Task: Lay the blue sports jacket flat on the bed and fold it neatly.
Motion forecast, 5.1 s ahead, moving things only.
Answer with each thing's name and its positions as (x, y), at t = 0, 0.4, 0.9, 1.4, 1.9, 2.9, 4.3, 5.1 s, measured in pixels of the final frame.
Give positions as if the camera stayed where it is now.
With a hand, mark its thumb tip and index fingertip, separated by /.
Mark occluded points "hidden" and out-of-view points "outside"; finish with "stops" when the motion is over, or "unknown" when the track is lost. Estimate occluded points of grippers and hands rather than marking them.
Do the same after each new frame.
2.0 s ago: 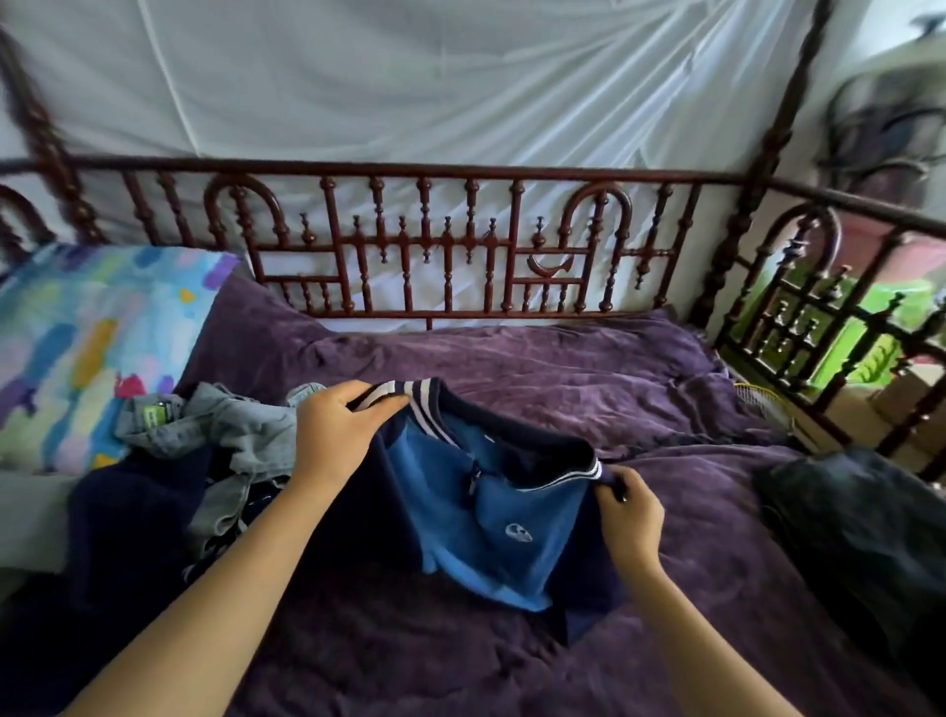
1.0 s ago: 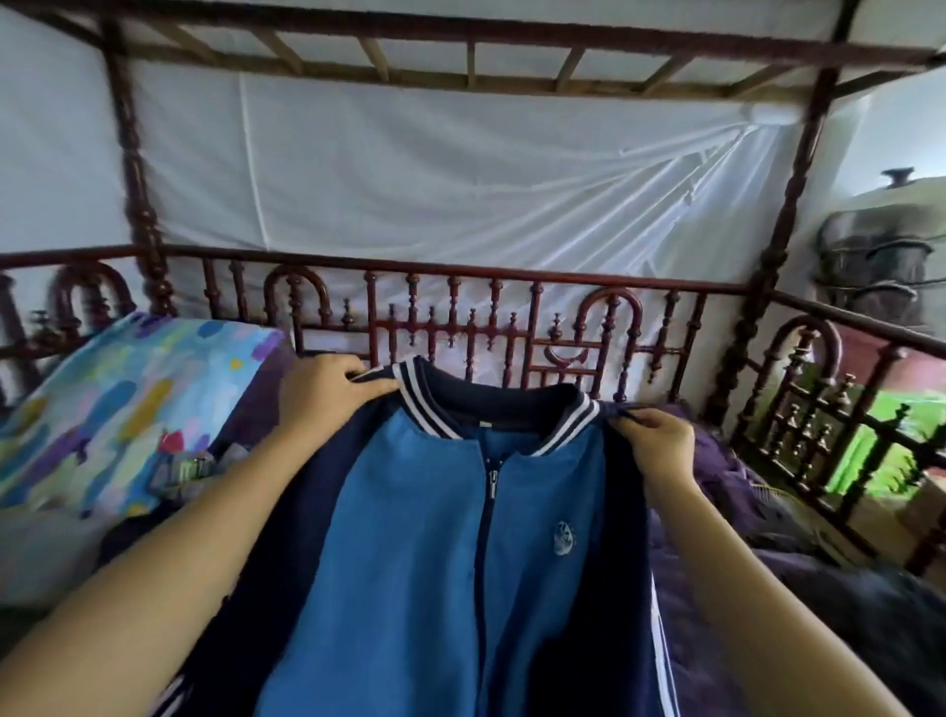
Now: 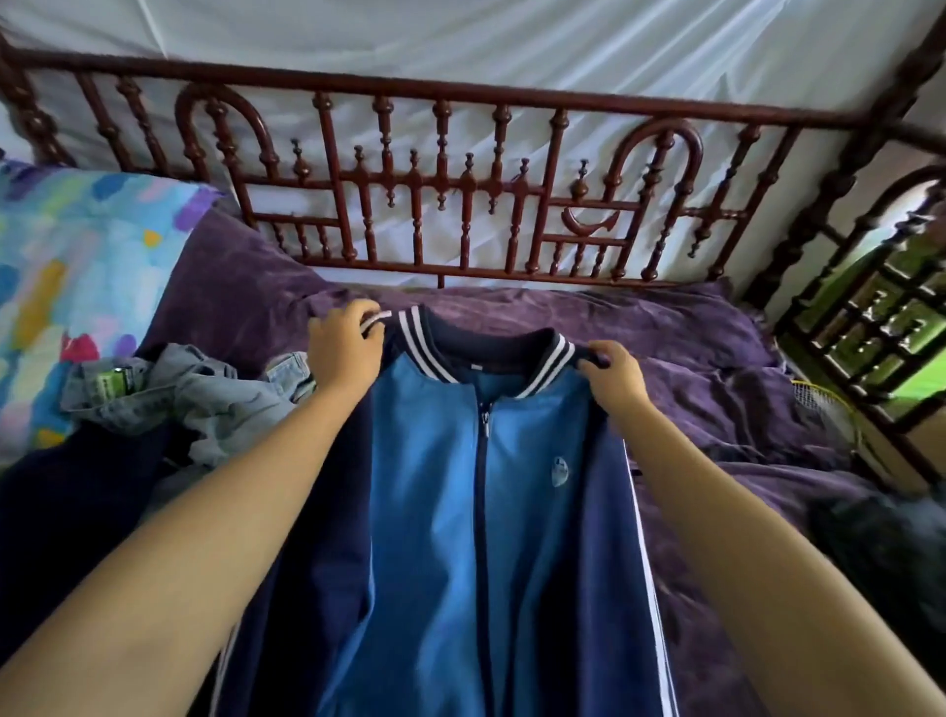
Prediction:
blue sports jacket: (466, 540) (469, 650) (461, 693) (466, 691) (455, 681) (438, 670) (435, 703) outside
left hand: (378, 319)/(369, 303) (388, 673)/(358, 607) outside outside outside outside outside outside
right hand: (579, 365)/(586, 348) (583, 703)/(616, 674) outside outside outside outside outside outside

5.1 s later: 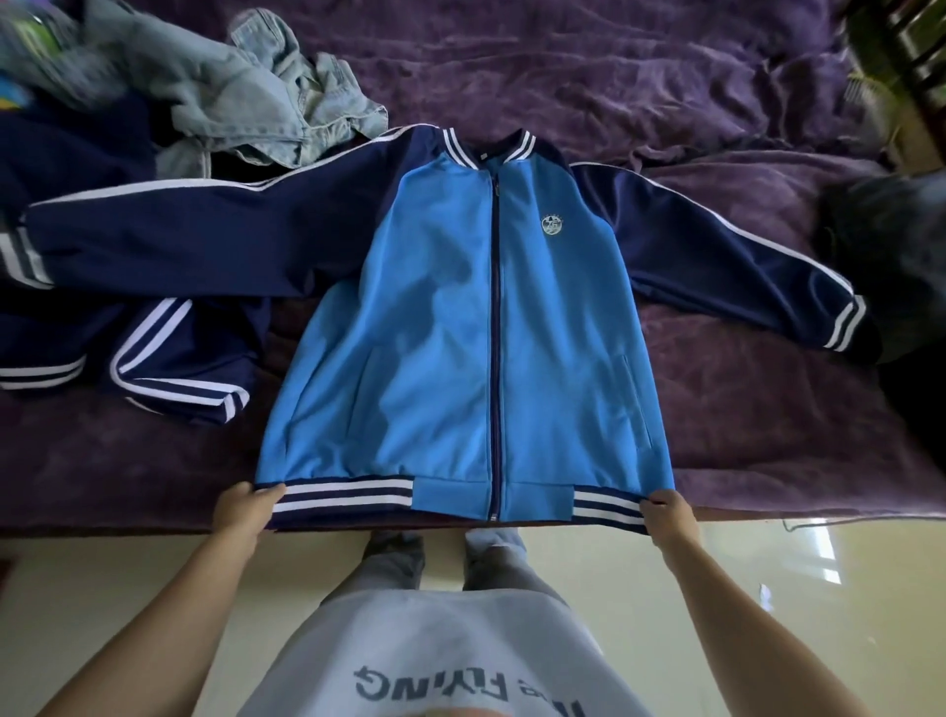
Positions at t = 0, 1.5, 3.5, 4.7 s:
blue sports jacket: (480, 333) (499, 320) (493, 323) (460, 324)
left hand: (284, 488)/(272, 500) (583, 327)/(555, 305) (369, 282)/(337, 274) (247, 331)/(232, 335)
right hand: (655, 512)/(645, 513) (812, 321)/(810, 323) (595, 358)/(582, 331) (480, 338)/(463, 296)

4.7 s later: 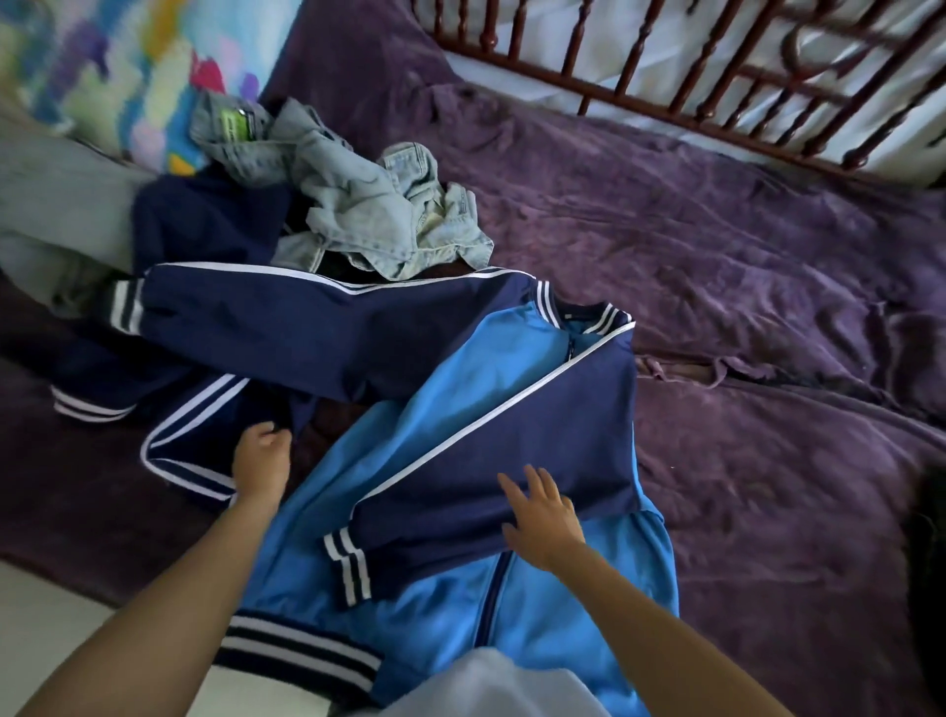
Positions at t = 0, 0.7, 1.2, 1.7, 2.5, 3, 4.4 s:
blue sports jacket: (488, 495) (466, 469) (429, 501) (493, 572) (504, 545) (498, 514) (509, 445)
left hand: (283, 433)/(269, 427) (180, 314)/(176, 317) (405, 355)/(432, 304) (499, 510)/(552, 476) (543, 587)/(584, 530) (483, 594)/(498, 530) (448, 311)/(442, 305)
right hand: (503, 520)/(501, 465) (445, 456)/(456, 408) (515, 316)/(478, 326) (601, 406)/(602, 427) (666, 585)/(658, 577) (624, 618)/(623, 649) (621, 370)/(630, 364)

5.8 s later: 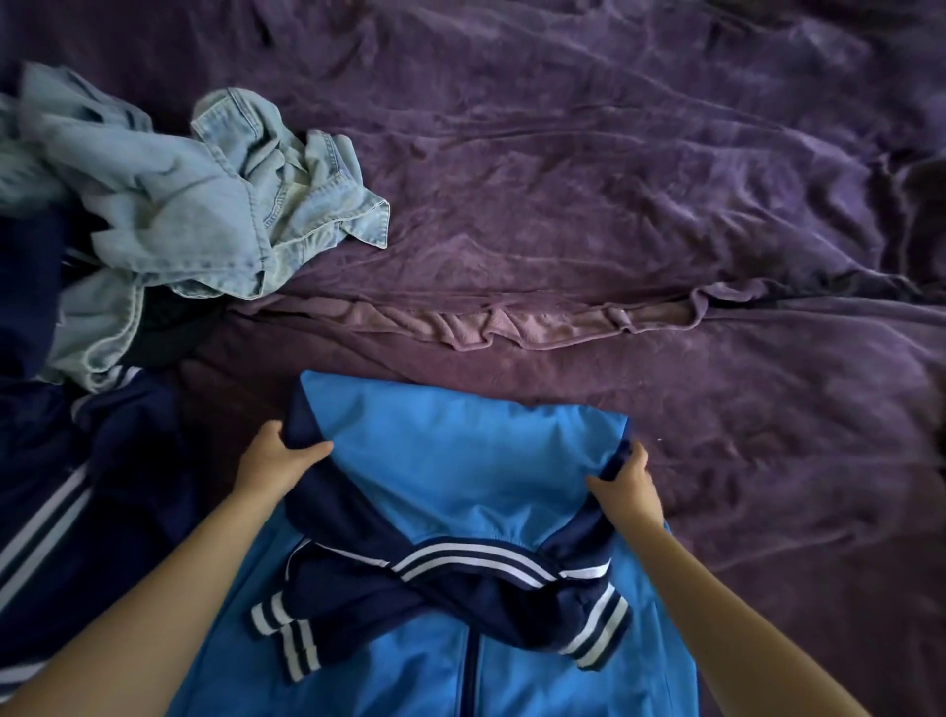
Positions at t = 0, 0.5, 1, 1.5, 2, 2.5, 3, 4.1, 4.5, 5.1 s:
blue sports jacket: (458, 554) (460, 539) (448, 548) (462, 635) (456, 647) (455, 656) outside (261, 616) (286, 573) (296, 566)
left hand: (326, 446)/(290, 430) (314, 431)/(305, 428) (336, 387)/(344, 372) (297, 406)/(305, 384) (257, 668)/(278, 604) (390, 689)/(427, 622) (449, 708)/(452, 616) (291, 703)/(298, 591) (271, 686)/(281, 557) (231, 714)/(277, 597)
right hand: (588, 479)/(622, 457) (606, 478)/(624, 460) (605, 432)/(593, 410) (688, 443)/(677, 414) outside/(581, 695) (634, 655)/(712, 668) (573, 638)/(630, 561) (334, 625)/(332, 561) outside/(356, 639) (406, 688)/(362, 639)

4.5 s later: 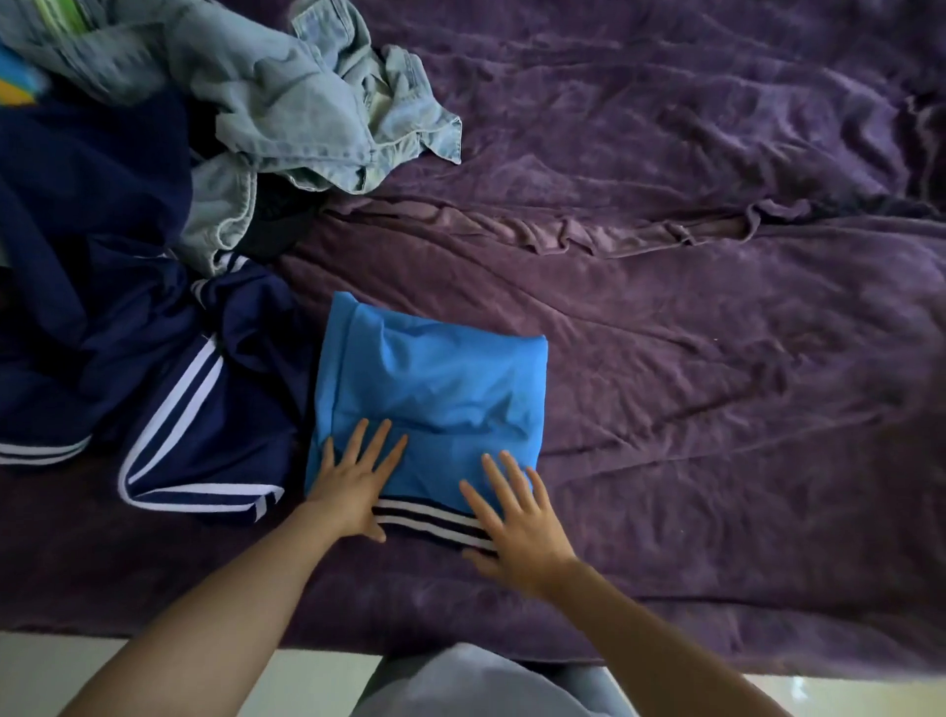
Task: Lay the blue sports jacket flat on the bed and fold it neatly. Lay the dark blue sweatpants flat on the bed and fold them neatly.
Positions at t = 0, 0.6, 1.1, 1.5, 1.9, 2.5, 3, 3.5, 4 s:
blue sports jacket: (429, 414) (430, 398) (593, 312) outside outside outside stops
left hand: (388, 537)/(392, 427) (359, 554)/(395, 457) (562, 340)/(643, 277) outside outside outside unknown
right hand: (470, 568)/(471, 488) (519, 526)/(478, 485) (815, 418)/(799, 355) outside outside outside outside unknown

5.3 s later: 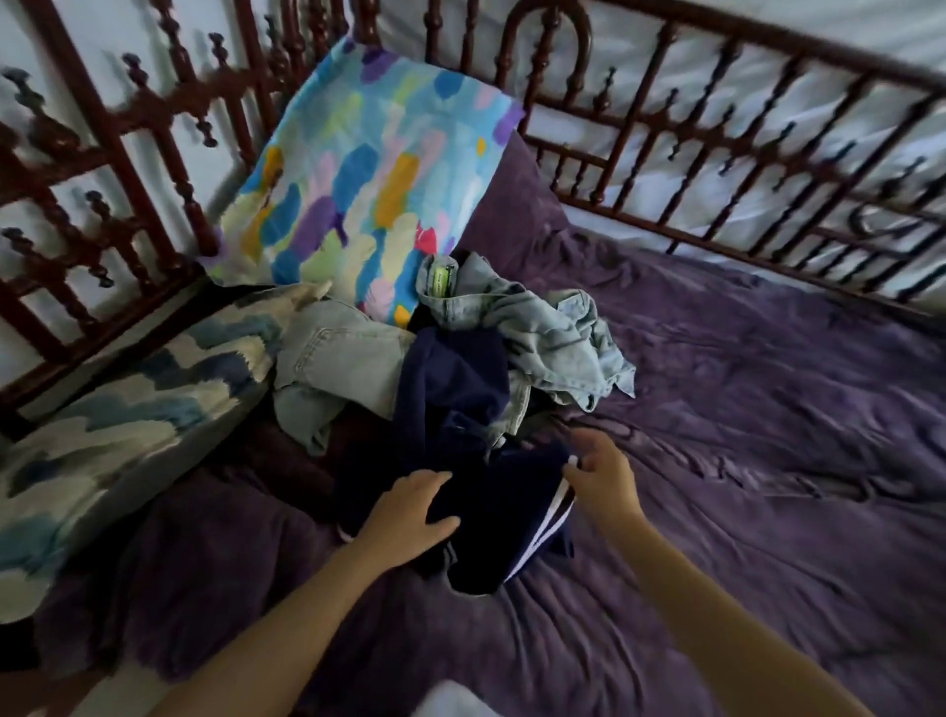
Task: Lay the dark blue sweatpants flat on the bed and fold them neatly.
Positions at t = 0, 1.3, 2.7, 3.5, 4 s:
dark blue sweatpants: (466, 466) (681, 564) (769, 550) (730, 550) (756, 515)
left hand: (458, 512)/(448, 462) (686, 645)/(678, 602) (801, 614)/(802, 508) (868, 524)/(929, 521) (756, 569)/(699, 491)
right hand: (569, 468)/(570, 437) outside outside/(929, 541) (860, 562)/(843, 491) outside

